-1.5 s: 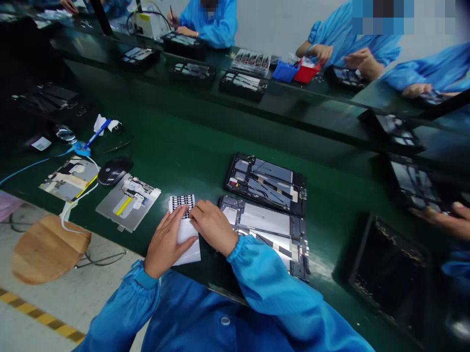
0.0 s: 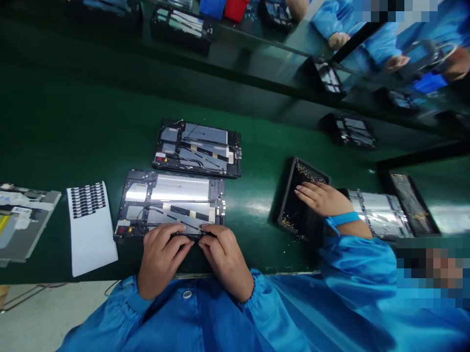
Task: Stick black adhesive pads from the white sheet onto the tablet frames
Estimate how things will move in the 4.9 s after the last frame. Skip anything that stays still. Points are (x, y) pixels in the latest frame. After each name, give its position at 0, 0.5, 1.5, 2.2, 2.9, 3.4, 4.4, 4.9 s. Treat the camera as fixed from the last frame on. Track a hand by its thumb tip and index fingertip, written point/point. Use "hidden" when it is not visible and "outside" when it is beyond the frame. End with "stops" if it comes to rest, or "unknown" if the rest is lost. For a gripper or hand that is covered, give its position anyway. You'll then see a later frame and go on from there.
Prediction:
tablet frame with silver panel: (172, 204) (172, 205) (172, 206) (172, 205) (172, 206) (173, 204) (174, 208) (177, 213)
left hand: (188, 241)/(189, 243) (187, 242)/(188, 243) (192, 240)/(197, 239) (193, 239)/(196, 239) (140, 221)/(122, 198) (141, 224)/(122, 198) (128, 225)/(117, 200) (144, 255)/(126, 213)
right hand: (204, 244)/(200, 242) (203, 242)/(198, 240) (208, 245)/(204, 241) (209, 243)/(203, 239) (207, 250)/(211, 227) (199, 238)/(208, 219) (201, 237)/(219, 212) (210, 245)/(225, 217)

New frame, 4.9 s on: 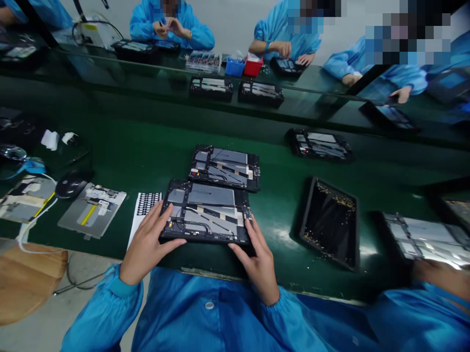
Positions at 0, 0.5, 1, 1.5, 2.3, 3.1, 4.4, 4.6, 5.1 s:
tablet frame with silver panel: (206, 212) (210, 210) (221, 162) (221, 161) (223, 161) (222, 162) (217, 161) stops
white sheet of black adhesive pads: (145, 221) (145, 221) (145, 221) (145, 221) (145, 221) (143, 188) stops
left hand: (181, 240)/(172, 206) (184, 238)/(173, 205) (203, 175)/(194, 152) (200, 176)/(190, 150) (200, 176)/(187, 150) (164, 190)/(159, 175) (178, 169)/(178, 157) (179, 170)/(178, 157) (181, 166)/(181, 160)
right hand: (233, 244)/(247, 220) (239, 242)/(255, 220) (241, 183)/(253, 166) (241, 185)/(259, 168) (246, 184)/(257, 171) (243, 186)/(257, 171) (256, 180)/(259, 169) (256, 181)/(260, 169) (255, 179)/(252, 172)

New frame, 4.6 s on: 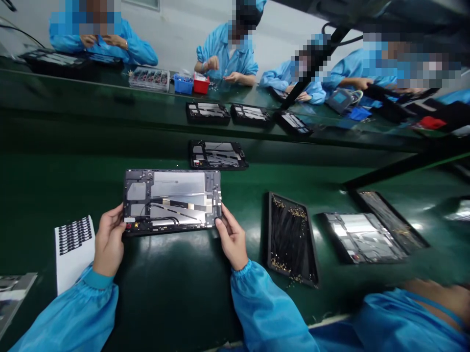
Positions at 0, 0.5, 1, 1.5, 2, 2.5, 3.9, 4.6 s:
tablet frame with silver panel: (219, 154) (219, 154) (199, 155) (191, 155) (200, 192) (188, 295) (183, 287) (185, 283)
left hand: (125, 221)/(123, 204) (126, 216)/(129, 205) (152, 201)/(149, 180) (174, 159)/(171, 156) (132, 252)/(121, 215) (93, 334)/(109, 309) outside/(149, 343) (169, 343)/(173, 343)
right hand: (217, 220)/(220, 203) (217, 215)/(214, 205) (226, 154)/(224, 149) (217, 156)/(220, 155) (264, 216)/(257, 195) (227, 292)/(230, 271) outside (181, 345)/(175, 341)

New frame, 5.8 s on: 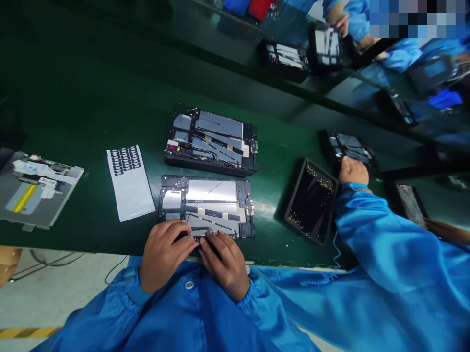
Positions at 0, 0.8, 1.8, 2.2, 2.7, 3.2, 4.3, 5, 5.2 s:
tablet frame with silver panel: (206, 207) (206, 214) (203, 212) (203, 210) (191, 207) stops
white sheet of black adhesive pads: (131, 183) (128, 189) (121, 188) (126, 176) stops
left hand: (195, 240)/(193, 242) (133, 204)/(117, 179) (129, 211)/(114, 186) (222, 246)/(223, 235) (211, 244)/(211, 233) (211, 240)/(211, 242) (214, 237)/(215, 238) (213, 237)/(213, 236) (210, 240)/(210, 236)
right hand: (205, 252)/(199, 241) (137, 195)/(131, 193) (244, 212)/(241, 214) (245, 234)/(241, 234) (230, 250)/(224, 248) (225, 245)/(216, 237) (229, 245)/(226, 240) (225, 247)/(221, 239) (223, 250)/(222, 238)

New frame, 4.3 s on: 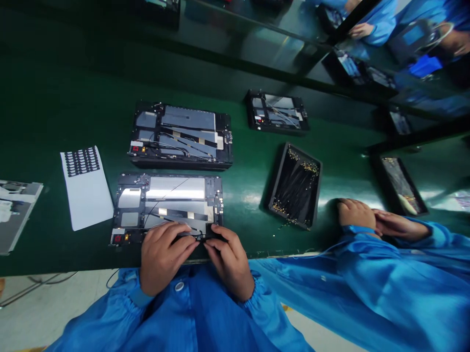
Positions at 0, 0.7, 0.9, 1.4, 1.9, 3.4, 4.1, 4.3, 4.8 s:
tablet frame with silver panel: (168, 209) (168, 211) (169, 209) (168, 210) (171, 210) (174, 136) stops
tablet frame with silver panel: (278, 111) (278, 111) (278, 111) (278, 111) (278, 111) (213, 97) (200, 145) (195, 162) (179, 220)
white sheet of black adhesive pads: (87, 188) (87, 188) (87, 188) (87, 188) (87, 188) (71, 190) (85, 215) (84, 218) (90, 215)
left hand: (193, 240)/(194, 241) (192, 240)/(192, 239) (189, 243)/(187, 240) (185, 248)/(185, 243) (143, 237)/(120, 202) (71, 158)/(73, 141) (86, 234)/(86, 217) (71, 227)/(73, 206) (83, 218)/(57, 192)
right hand: (210, 246)/(205, 241) (206, 248)/(199, 241) (205, 251)/(200, 240) (204, 254)/(199, 239) (208, 236)/(210, 216) (238, 93)/(240, 98) unknown

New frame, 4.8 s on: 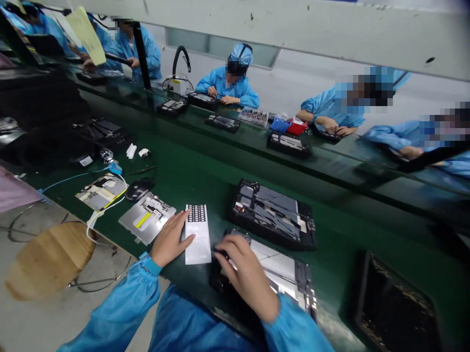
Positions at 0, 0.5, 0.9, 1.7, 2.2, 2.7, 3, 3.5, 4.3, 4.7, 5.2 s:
tablet frame with silver panel: (268, 279) (268, 279) (268, 279) (274, 266) (273, 266) (273, 266) (273, 266) (275, 265) (274, 264) (275, 266) (277, 273)
white sheet of black adhesive pads: (197, 234) (197, 234) (200, 228) stops
left hand: (192, 234)/(190, 211) (193, 235)/(190, 210) (205, 251)/(208, 227) (247, 294)/(250, 284) (252, 293)/(252, 294) (253, 293)/(252, 294) (253, 294)/(257, 295) (261, 295)/(260, 295) (259, 294)/(260, 296) (259, 295)/(260, 293) (208, 240)/(207, 223)
right hand: (221, 253)/(218, 248) (192, 217)/(190, 219) (269, 265)/(267, 270) (266, 308)/(260, 300) (268, 306)/(261, 297) (267, 305)/(260, 296) (267, 305)/(258, 294) (275, 306)/(271, 300) (275, 307)/(267, 298) (271, 318)/(268, 297) (264, 311)/(260, 291)

